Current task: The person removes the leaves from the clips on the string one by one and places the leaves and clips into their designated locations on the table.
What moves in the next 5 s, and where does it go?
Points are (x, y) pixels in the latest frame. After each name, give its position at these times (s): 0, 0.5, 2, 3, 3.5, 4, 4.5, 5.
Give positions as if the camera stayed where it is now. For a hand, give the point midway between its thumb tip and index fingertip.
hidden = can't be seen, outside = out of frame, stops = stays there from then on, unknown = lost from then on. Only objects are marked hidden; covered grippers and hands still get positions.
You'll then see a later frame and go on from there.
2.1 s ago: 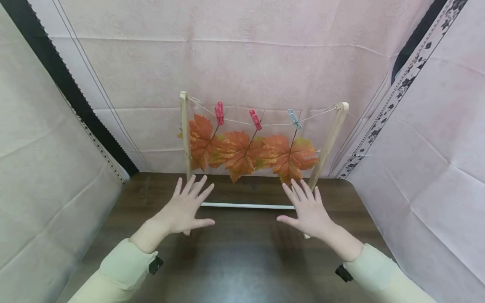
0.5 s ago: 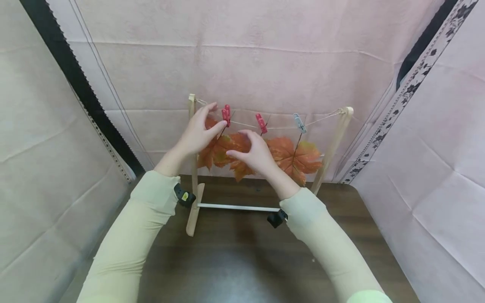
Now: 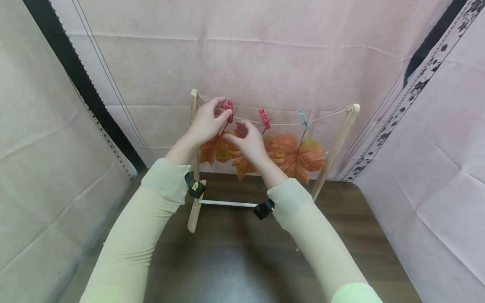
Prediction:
red clothespin: (230, 111) (230, 111) (231, 112) (225, 106) (226, 103) (223, 105) (211, 115) (201, 131)
orange maple leaf: (214, 149) (214, 149) (217, 152) (218, 161) (218, 164) (219, 166) (222, 173) (232, 182)
left hand: (229, 105) (229, 105) (230, 105) (222, 102) (223, 100) (221, 101) (207, 111) (196, 127)
right hand: (228, 127) (225, 128) (224, 137) (221, 150) (221, 150) (221, 152) (228, 158) (239, 164)

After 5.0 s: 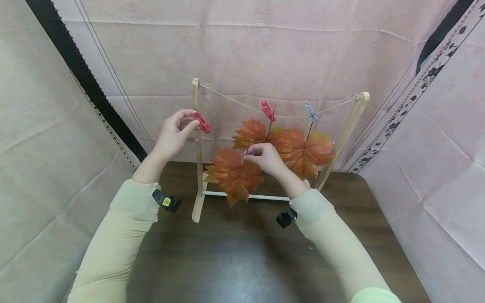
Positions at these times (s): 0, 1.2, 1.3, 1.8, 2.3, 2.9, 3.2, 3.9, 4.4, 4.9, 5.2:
red clothespin: (202, 123) (195, 170) (194, 174) (189, 199) (189, 222) (187, 226) (185, 227) (181, 230) stops
orange maple leaf: (235, 175) (284, 221) (289, 226) (310, 242) (312, 249) stops
left hand: (198, 118) (190, 163) (189, 168) (184, 192) (184, 214) (180, 220) (179, 220) (179, 187) (192, 165) (211, 148) (226, 133)
right hand: (242, 157) (284, 195) (288, 199) (304, 216) (305, 225) (302, 223) (304, 218) (302, 196) (300, 181) (297, 164) (292, 156)

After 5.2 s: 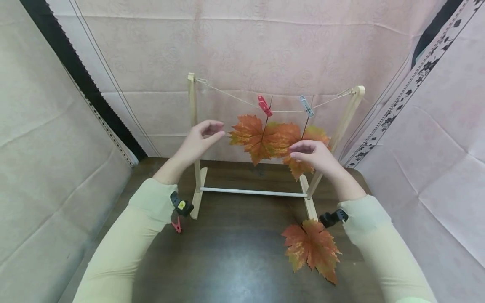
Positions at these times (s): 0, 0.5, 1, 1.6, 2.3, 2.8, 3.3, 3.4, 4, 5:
red clothespin: (264, 106) (264, 106) (264, 106) (266, 107) (266, 110) (266, 110) (264, 106) (263, 105) (241, 92) (215, 130)
orange maple leaf: (255, 137) (255, 137) (255, 137) (255, 137) (254, 143) (251, 146) (250, 147) (249, 147) (247, 150) (246, 176)
left hand: (222, 129) (243, 108) (256, 98) (263, 100) (264, 104) (263, 103) (260, 98) (258, 97) (235, 85) (209, 125)
right hand: (288, 152) (282, 136) (273, 120) (267, 119) (263, 123) (262, 125) (262, 126) (261, 126) (259, 130) (253, 155)

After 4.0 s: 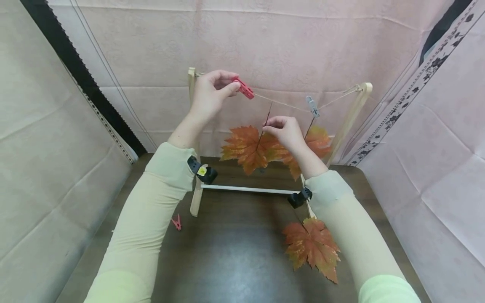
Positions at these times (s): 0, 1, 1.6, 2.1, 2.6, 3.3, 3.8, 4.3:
red clothespin: (244, 88) (216, 127) (210, 146) (202, 159) (190, 169) (167, 198) (164, 211) (165, 216)
orange maple leaf: (249, 148) (248, 174) (262, 194) (279, 206) (301, 223) (318, 236) (316, 241) (316, 242)
left hand: (237, 81) (211, 122) (205, 141) (196, 153) (184, 161) (163, 189) (159, 204) (161, 209)
right hand: (261, 127) (255, 153) (265, 169) (277, 180) (295, 194) (308, 209) stops

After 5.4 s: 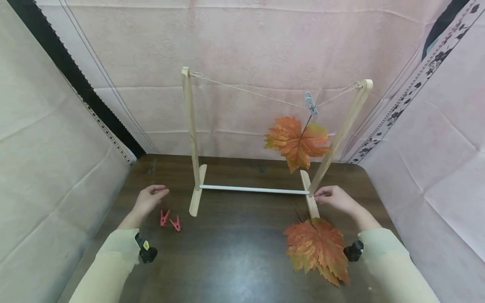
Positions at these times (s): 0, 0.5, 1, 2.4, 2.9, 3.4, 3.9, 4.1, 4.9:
light blue clothespin: (311, 103) (311, 103) (311, 103) (311, 103) (311, 103) (311, 102) (313, 104) (313, 104) (318, 97)
left hand: (165, 187) (184, 167) (201, 157) (286, 100) (299, 90) (307, 95) (312, 96) (310, 97) (313, 91)
right hand: (313, 198) (317, 186) (321, 172) (315, 123) (307, 121) (301, 124) (301, 127) stops

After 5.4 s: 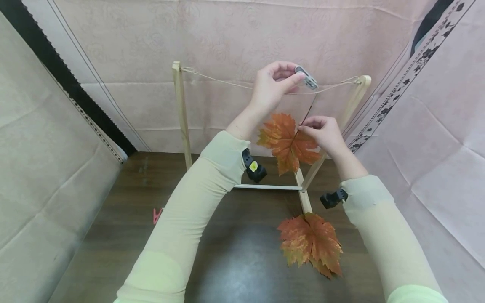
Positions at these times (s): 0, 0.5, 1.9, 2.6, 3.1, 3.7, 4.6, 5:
light blue clothespin: (308, 78) (291, 85) (218, 145) (186, 175) (173, 185) (168, 194) (168, 199) (169, 200)
orange maple leaf: (290, 141) (290, 148) (299, 172) (310, 192) (318, 206) (322, 226) (318, 241) (317, 242)
left hand: (300, 73) (284, 81) (212, 140) (180, 166) (166, 176) (162, 185) (162, 191) (164, 193)
right hand: (297, 127) (298, 134) (305, 156) (311, 173) (317, 184) (319, 203) (318, 211) (319, 208)

